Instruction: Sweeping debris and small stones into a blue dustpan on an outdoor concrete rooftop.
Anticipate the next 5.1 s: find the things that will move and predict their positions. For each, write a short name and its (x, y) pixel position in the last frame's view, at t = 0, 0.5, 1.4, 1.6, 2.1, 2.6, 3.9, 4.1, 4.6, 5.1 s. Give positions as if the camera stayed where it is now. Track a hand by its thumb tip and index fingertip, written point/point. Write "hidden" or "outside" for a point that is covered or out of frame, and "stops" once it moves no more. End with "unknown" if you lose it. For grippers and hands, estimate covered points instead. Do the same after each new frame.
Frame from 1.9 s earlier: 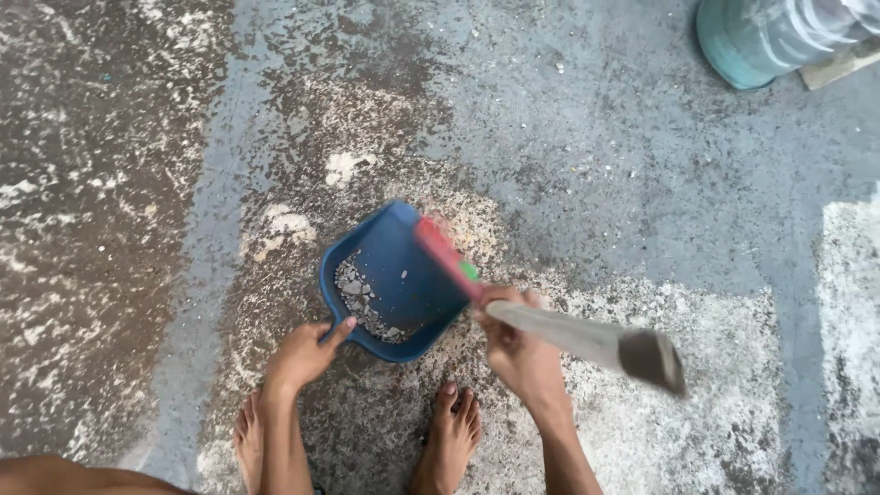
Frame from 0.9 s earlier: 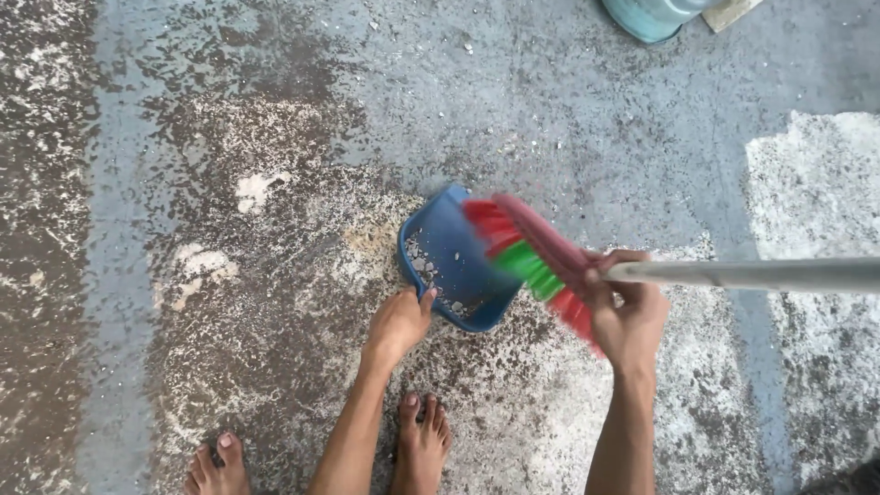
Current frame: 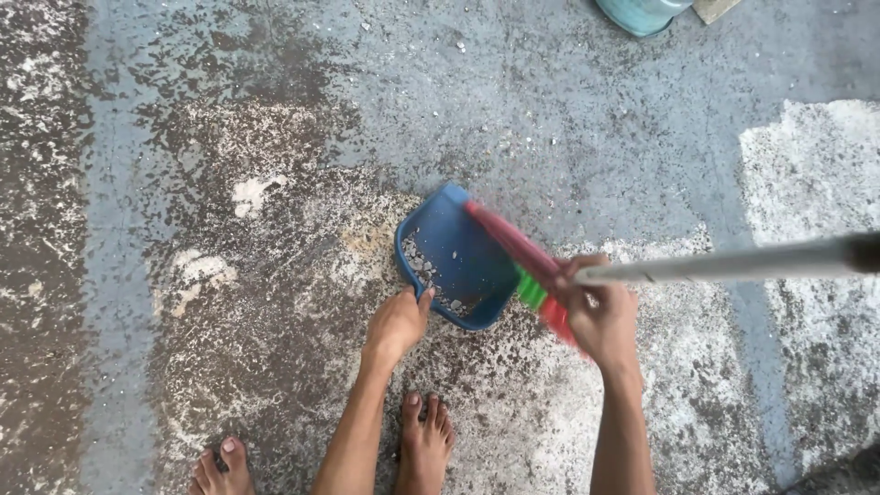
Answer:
broom with red and green bristles: (605, 275) (607, 270) (612, 212) (585, 234) (592, 301) (603, 284) (614, 240) (552, 266) (534, 272) (541, 268)
right hand: (572, 279)/(572, 273) (567, 277)/(570, 272) (570, 204)/(579, 207) (545, 234)/(554, 233) (551, 293)/(554, 294) (569, 279)/(572, 275) (568, 232)/(578, 229) (521, 268)/(527, 264) (513, 266)/(514, 255) (517, 265)/(519, 246)

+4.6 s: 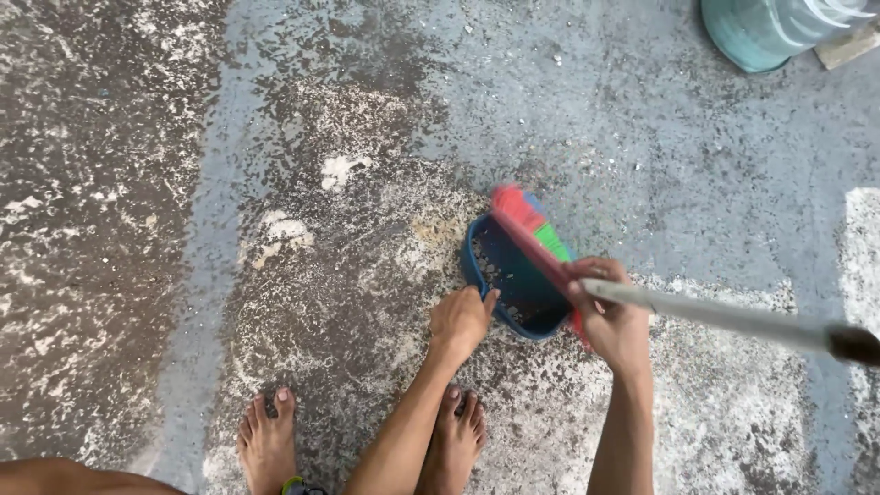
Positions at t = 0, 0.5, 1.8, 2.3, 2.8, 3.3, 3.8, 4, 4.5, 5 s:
blue plastic dustpan: (514, 279) (513, 273) (465, 213) (465, 216) (454, 274) (450, 281) (536, 208) (534, 209) (526, 213) (534, 206)
broom with red and green bristles: (608, 290) (619, 287) (614, 199) (618, 206) (587, 238) (568, 271) (715, 161) (654, 176) (632, 208) (643, 213)
left hand: (495, 291)/(475, 311) (496, 293)/(477, 318) (441, 242)/(432, 273) (439, 250)/(431, 276) (425, 314)/(420, 340) (428, 312)/(417, 335) (507, 227)/(490, 254) (511, 226)/(488, 249) (507, 229)/(490, 260) (506, 229)/(490, 260)
right hand: (586, 279)/(590, 269) (594, 279)/(598, 261) (565, 201)/(566, 194) (570, 210)/(572, 201) (567, 244)/(564, 235) (543, 280)/(538, 274) (674, 158)/(686, 151) (629, 180)/(634, 173) (612, 214)/(609, 205) (623, 208)/(623, 204)

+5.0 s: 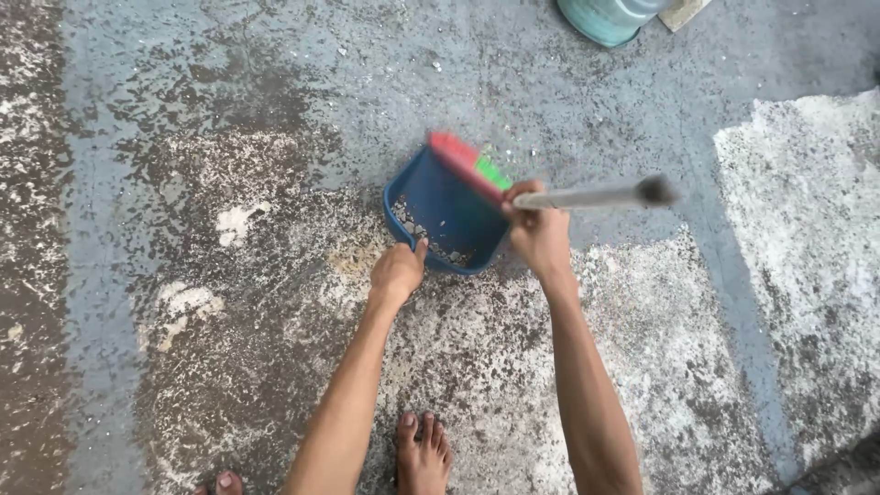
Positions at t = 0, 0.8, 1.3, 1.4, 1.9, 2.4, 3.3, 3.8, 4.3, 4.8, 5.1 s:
blue plastic dustpan: (444, 213) (443, 218) (489, 231) (488, 234) (483, 237) (485, 234) (489, 231) (479, 261) (477, 270) stops
broom with red and green bristles: (536, 201) (589, 205) (601, 190) (605, 211) (593, 225) (618, 217) (636, 219) (686, 243) (666, 263) (659, 272) (612, 299)
left hand: (423, 242)/(416, 275) (426, 240)/(412, 268) (465, 251)/(451, 276) (464, 252)/(450, 280) (465, 253)/(450, 281) (466, 252)/(452, 281) (467, 253)/(452, 281) (443, 284)/(432, 313) (449, 290)/(429, 321) stops
right hand: (519, 200)/(517, 196) (548, 211)/(548, 205) (582, 196)/(580, 191) (582, 214)/(577, 211) (573, 226)/(573, 220) (596, 222)/(596, 214) (604, 220)/(608, 211) (648, 232)/(657, 226) (623, 259)/(623, 248) (616, 272)/(614, 264) (586, 298)/(583, 292)

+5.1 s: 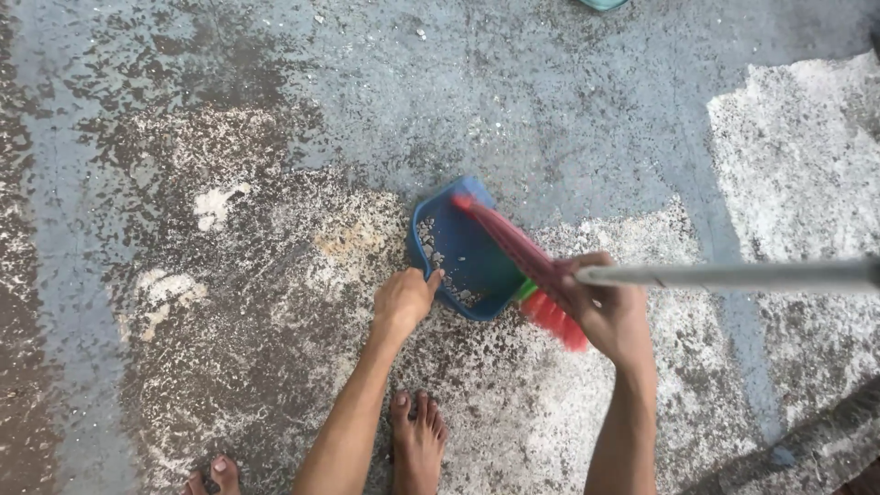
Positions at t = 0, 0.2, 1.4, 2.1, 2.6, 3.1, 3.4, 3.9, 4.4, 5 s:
blue plastic dustpan: (466, 252) (471, 255) (420, 211) (411, 163) (464, 152) (465, 160) (458, 161) (435, 114) (414, 96) (409, 92)
broom with red and green bristles: (605, 276) (656, 276) (704, 210) (637, 66) (602, 137) (584, 149) (613, 150) (618, 68) (538, 74) (556, 33)
left hand: (441, 274)/(422, 304) (441, 274)/(420, 300) (391, 270)/(392, 290) (375, 207)/(367, 234) (436, 174)/(422, 201) (435, 181)/(419, 206) (436, 182)/(422, 211) (412, 151)/(411, 182) (390, 122)/(386, 163) (390, 120)/(385, 157)
right hand: (579, 276)/(576, 269) (611, 272)/(613, 262) (680, 184)/(719, 182) (622, 62)/(639, 42) (581, 143)/(581, 133) (558, 151)/(559, 141) (582, 156)/(588, 144) (584, 69)/(593, 58) (500, 75)/(496, 62) (519, 51)/(520, 38)

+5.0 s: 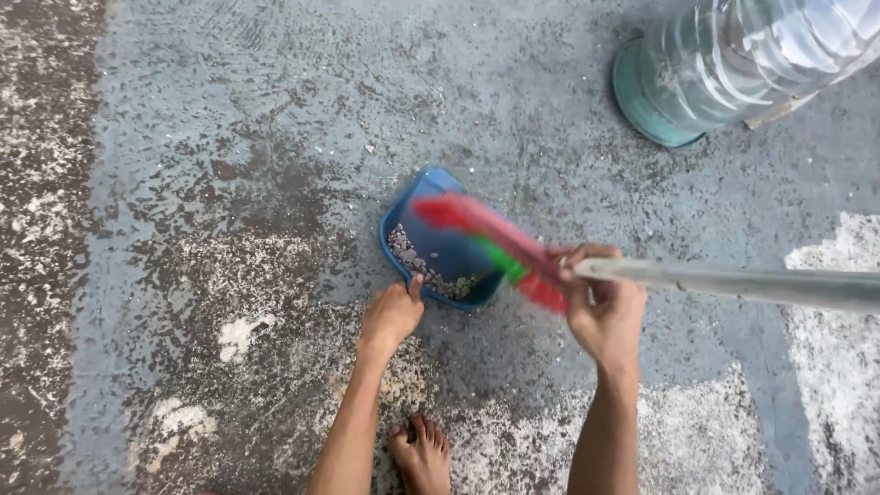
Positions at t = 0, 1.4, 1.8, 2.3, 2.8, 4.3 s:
blue plastic dustpan: (443, 245) (373, 239) (283, 256) (296, 240) (299, 229) (290, 218)
broom with red and green bristles: (602, 269) (574, 122) (386, 155) (422, 107) (405, 125) (478, 63)
left hand: (418, 277)/(410, 304) (336, 281)/(335, 309) (253, 307)/(261, 334) (258, 280)/(256, 307) (259, 264)/(256, 294) (239, 243)/(225, 259)
right hand: (559, 274)/(561, 265) (548, 118)/(566, 140) (360, 153)/(375, 163) (390, 110)/(406, 126) (358, 114)/(377, 130) (445, 60)/(461, 78)

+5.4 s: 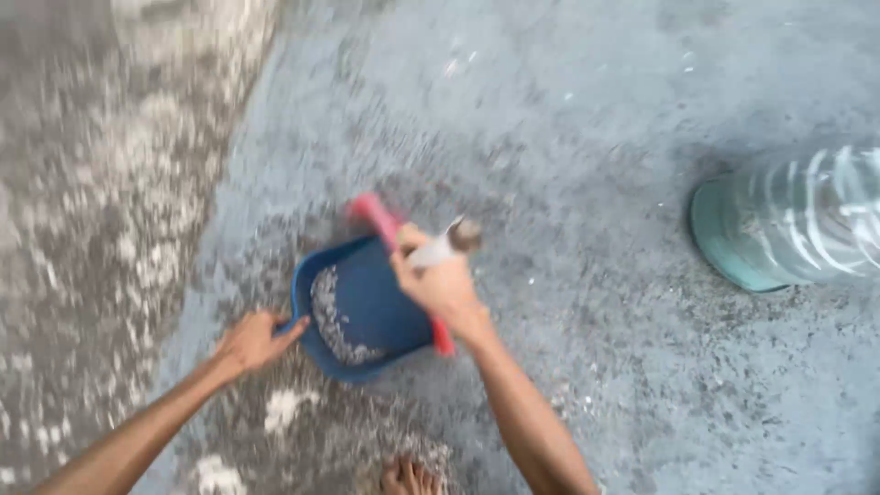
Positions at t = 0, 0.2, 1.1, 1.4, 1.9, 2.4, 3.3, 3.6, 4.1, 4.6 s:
blue plastic dustpan: (360, 307) (380, 269) (469, 124) (462, 31) outside (563, 6) (547, 63) (549, 59) (541, 45) (472, 34)
broom with red and green bristles: (424, 256) (536, 259) (763, 188) (773, 47) outside (861, 13) (702, 14) outside outside outside
left hand: (306, 313)/(284, 331) (312, 281)/(290, 294) (425, 103)/(404, 114) (423, 21)/(403, 41) outside outside/(502, 20) (519, 59)/(489, 81) (521, 54)/(492, 76) (513, 39)/(487, 62) (447, 34)/(423, 60)
right hand: (408, 245)/(414, 249) (507, 223)/(524, 238) (803, 175)/(789, 202) (763, 25)/(757, 54) outside (833, 29)/(849, 43) (700, 8)/(708, 9) outside outside outside

